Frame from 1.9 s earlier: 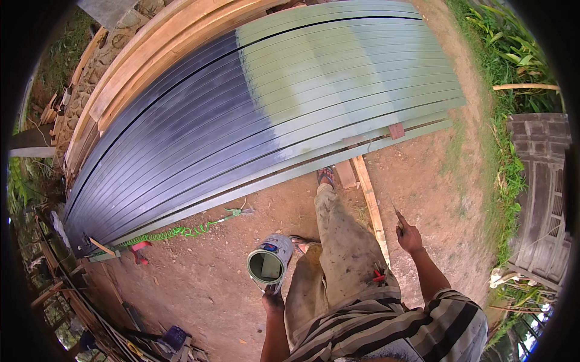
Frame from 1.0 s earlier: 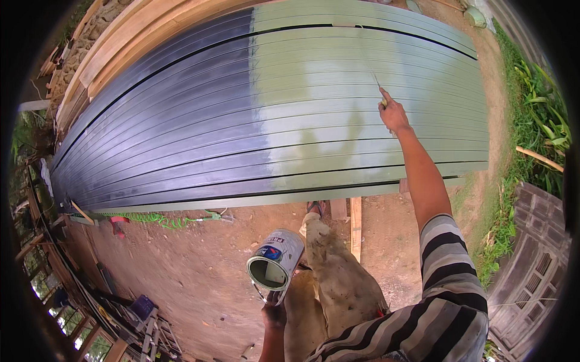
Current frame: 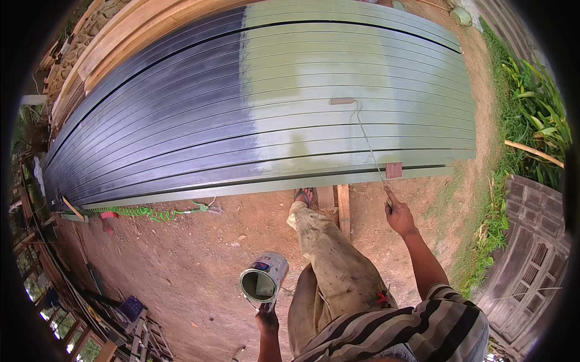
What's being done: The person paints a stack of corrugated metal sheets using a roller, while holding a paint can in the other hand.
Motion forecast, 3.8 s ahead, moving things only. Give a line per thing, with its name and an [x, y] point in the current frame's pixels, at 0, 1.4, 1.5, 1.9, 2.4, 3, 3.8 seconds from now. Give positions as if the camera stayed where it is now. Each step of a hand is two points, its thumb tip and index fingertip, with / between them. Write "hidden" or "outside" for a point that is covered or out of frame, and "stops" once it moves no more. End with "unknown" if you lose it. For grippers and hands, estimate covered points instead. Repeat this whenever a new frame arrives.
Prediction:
open paint can: [264, 278] [242, 314] [239, 321] [250, 312] [271, 327] [265, 330] [213, 321]
long-handled paint roller: [370, 149] [322, 356] outside outside outside outside outside
left hand: [264, 306]/[265, 296] [250, 327]/[246, 322] [249, 333]/[246, 328] [258, 323]/[256, 317] [271, 336]/[267, 330] [256, 340]/[247, 332] [214, 333]/[206, 322]
right hand: [387, 206]/[388, 185] outside outside outside outside outside outside

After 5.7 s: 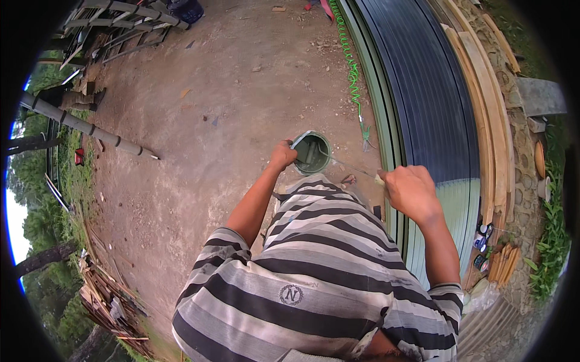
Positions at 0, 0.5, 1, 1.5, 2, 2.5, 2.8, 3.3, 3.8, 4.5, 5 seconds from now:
open paint can: [310, 153] [312, 149] [316, 142] [309, 147] [305, 145] [313, 139] [325, 128] [350, 117] [362, 98] [367, 92] [367, 95]
long-handled paint roller: [349, 167] [352, 169] [357, 166] [355, 167] [348, 162] [372, 170] [397, 177] [424, 205] [419, 206] [466, 180] [457, 181]
left hand: [293, 151]/[292, 144] [295, 147]/[294, 139] [298, 140]/[298, 132] [294, 143]/[293, 136] [289, 143]/[288, 135] [296, 139]/[299, 135] [308, 126]/[311, 126] [333, 109]/[337, 111] [352, 98]/[347, 100] [353, 79]/[351, 83] [354, 80]/[350, 85]
right hand: [393, 186]/[385, 174] [393, 198]/[388, 186] [394, 199]/[392, 185] [395, 198]/[391, 185] [390, 194]/[385, 181] [404, 214]/[402, 196] [414, 239]/[418, 220] [401, 237]/[411, 231] [403, 221]/[410, 219] [456, 184]/[454, 182] [449, 185]/[445, 184]

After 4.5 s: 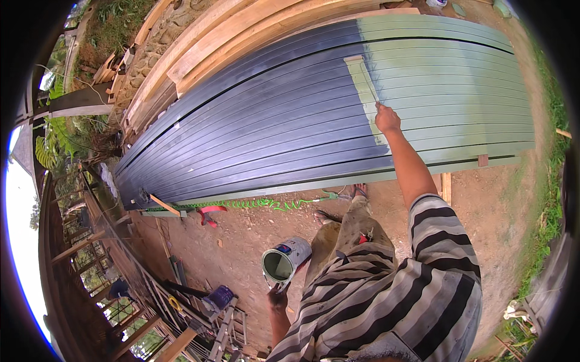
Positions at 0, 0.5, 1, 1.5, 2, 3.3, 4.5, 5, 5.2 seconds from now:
open paint can: [285, 259] [288, 255] [281, 263] [278, 269] [294, 266] [297, 274] [303, 271] [312, 266] [309, 268]
long-handled paint roller: [370, 83] [374, 104] [386, 205] [400, 198] [392, 102] [406, 219] [386, 68] [384, 71] [385, 65]
left hand: [276, 289]/[280, 279] [277, 284]/[282, 274] [282, 281]/[281, 281] [283, 286]/[280, 288] [288, 294]/[292, 291] [298, 291]/[295, 293] [296, 304]/[301, 295] [302, 297]/[306, 289] [300, 298]/[304, 290]
right hand: [380, 110]/[377, 106] [383, 128]/[382, 128] [392, 242]/[393, 230] [404, 235]/[406, 223] [399, 126]/[397, 126] [411, 248]/[411, 239] [399, 83]/[396, 83] [394, 89]/[394, 93] [393, 81]/[393, 87]

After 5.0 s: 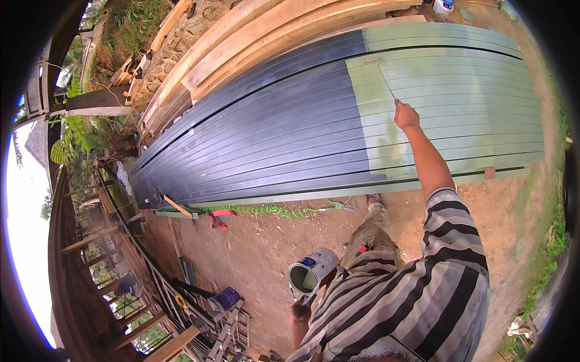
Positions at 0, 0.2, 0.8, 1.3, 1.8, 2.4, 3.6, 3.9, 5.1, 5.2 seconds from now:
open paint can: [312, 272] [308, 274] [312, 272] [310, 269] [303, 292] [312, 269] [307, 285] [301, 294] [295, 280] [297, 280]
long-handled paint roller: [387, 83] [387, 78] [409, 176] [415, 237] [421, 188] [395, 76] [383, 171] [385, 220] stops
left hand: [299, 301]/[304, 294] [297, 302]/[302, 295] [304, 291]/[309, 286] [306, 290]/[308, 288] [307, 305]/[308, 303] [303, 305]/[308, 297] [304, 305]/[307, 303] [302, 307]/[302, 306] [296, 298]/[297, 298] [295, 298]/[296, 297]
right hand: [396, 102]/[397, 106] [395, 94]/[396, 99] [418, 216]/[417, 204] [416, 265]/[417, 254] [425, 225]/[427, 212] [407, 92]/[406, 93] [390, 195]/[392, 194] [391, 245]/[393, 238] [393, 252]/[396, 241] [391, 249]/[393, 237]

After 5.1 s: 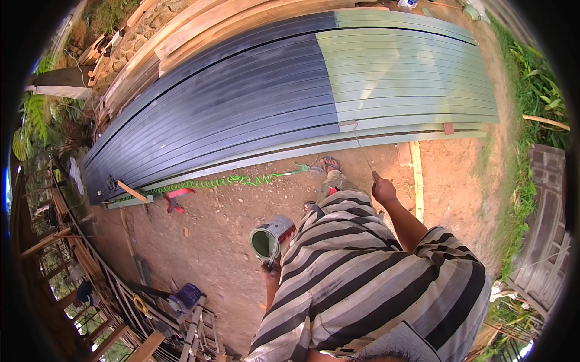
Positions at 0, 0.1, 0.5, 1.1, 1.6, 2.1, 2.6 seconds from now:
long-handled paint roller: [363, 152] [363, 152] [359, 132] [333, 43] [346, 64] [370, 163] [306, 250]
left hand: [274, 259]/[275, 261] [274, 260]/[274, 260] [284, 266]/[283, 270] [287, 275]/[286, 270] [286, 272]/[283, 265] [283, 257]/[281, 253] [279, 253]/[280, 250]
right hand: [376, 185]/[375, 175] [373, 183]/[372, 171] [370, 167]/[369, 154] [337, 55]/[337, 57] [356, 83]/[354, 78] [382, 191]/[380, 178] [378, 243]/[354, 240]

